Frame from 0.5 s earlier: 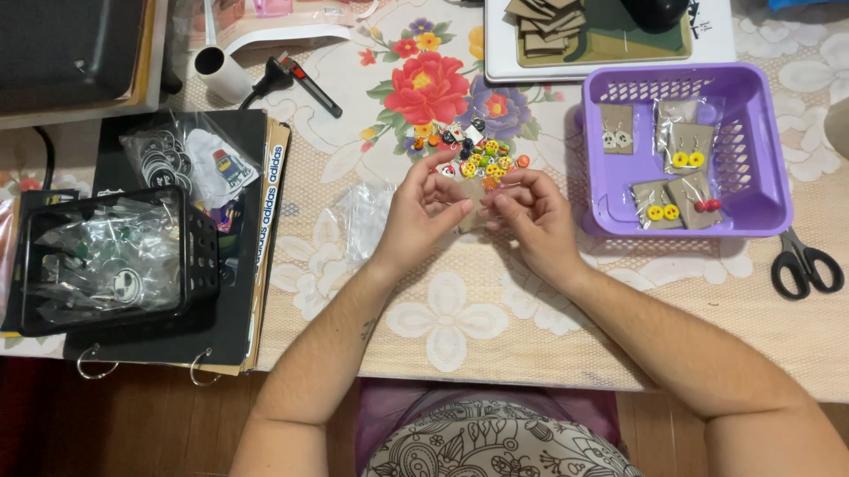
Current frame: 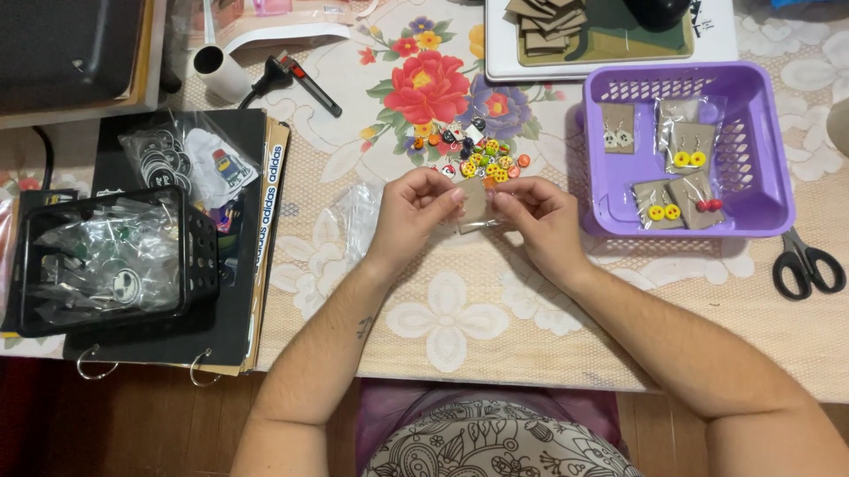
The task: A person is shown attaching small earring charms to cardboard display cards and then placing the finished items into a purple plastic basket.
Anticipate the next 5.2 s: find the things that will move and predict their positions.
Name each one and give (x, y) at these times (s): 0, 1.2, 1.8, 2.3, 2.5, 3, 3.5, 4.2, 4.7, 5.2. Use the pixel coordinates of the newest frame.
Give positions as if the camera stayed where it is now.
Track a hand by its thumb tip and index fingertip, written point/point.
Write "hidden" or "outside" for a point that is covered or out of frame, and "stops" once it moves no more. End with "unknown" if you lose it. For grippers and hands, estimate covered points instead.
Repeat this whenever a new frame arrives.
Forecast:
brown cardboard earring card: (472, 203) (478, 208) (473, 206) (469, 206) (468, 207) (483, 188) (492, 206) (489, 208) (475, 191) (476, 185)
small clear plastic bag: (475, 216) (475, 192) (473, 183) (376, 223) (373, 222) (356, 216) stops
orange bead earrings: hidden hidden hidden (451, 211) (452, 211) (483, 206) hidden hidden (480, 208) (478, 211)
left hand: (463, 195)/(458, 191) (472, 203)/(471, 165) (460, 220)/(466, 159) (355, 249)/(355, 189) (347, 226)/(331, 192) (474, 181)/(476, 178) (487, 201)/(488, 207) (485, 206)/(482, 214) (461, 188)/(462, 200) (465, 188)/(469, 198)
right hand: (497, 196)/(497, 187) (497, 198)/(494, 196) (504, 194)/(499, 192) (485, 211)/(491, 193) (478, 216)/(495, 185) (502, 196)/(513, 185) (494, 198)/(502, 197) (495, 204)/(502, 205) (506, 191)/(513, 192) (479, 204)/(478, 196)

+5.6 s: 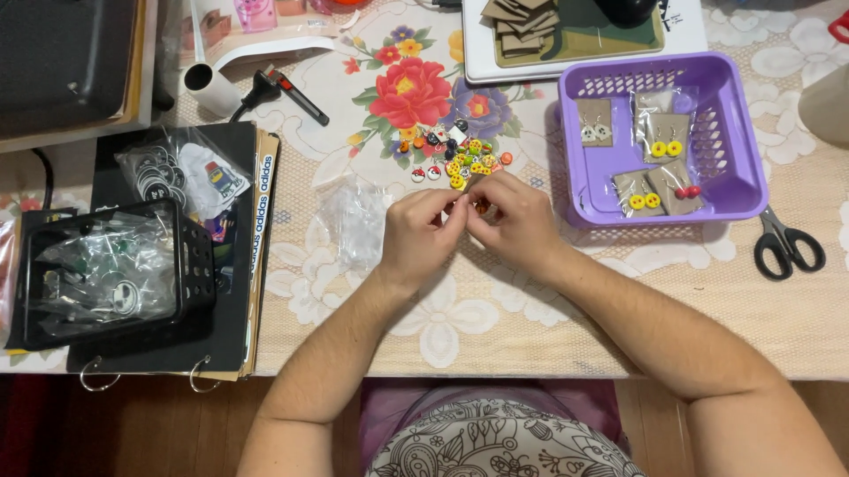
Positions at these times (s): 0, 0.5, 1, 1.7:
brown cardboard earring card: (464, 200) (471, 187) (434, 166) (434, 162)
orange bead earrings: (480, 207) (492, 208) (479, 201) (461, 191)
left hand: (464, 195)/(466, 202) (458, 190)/(464, 197) (416, 169)/(420, 174) (414, 166)/(417, 164)
right hand: (464, 205)/(468, 202) (470, 201)/(474, 201) (471, 160)/(476, 158) (448, 159)/(448, 164)

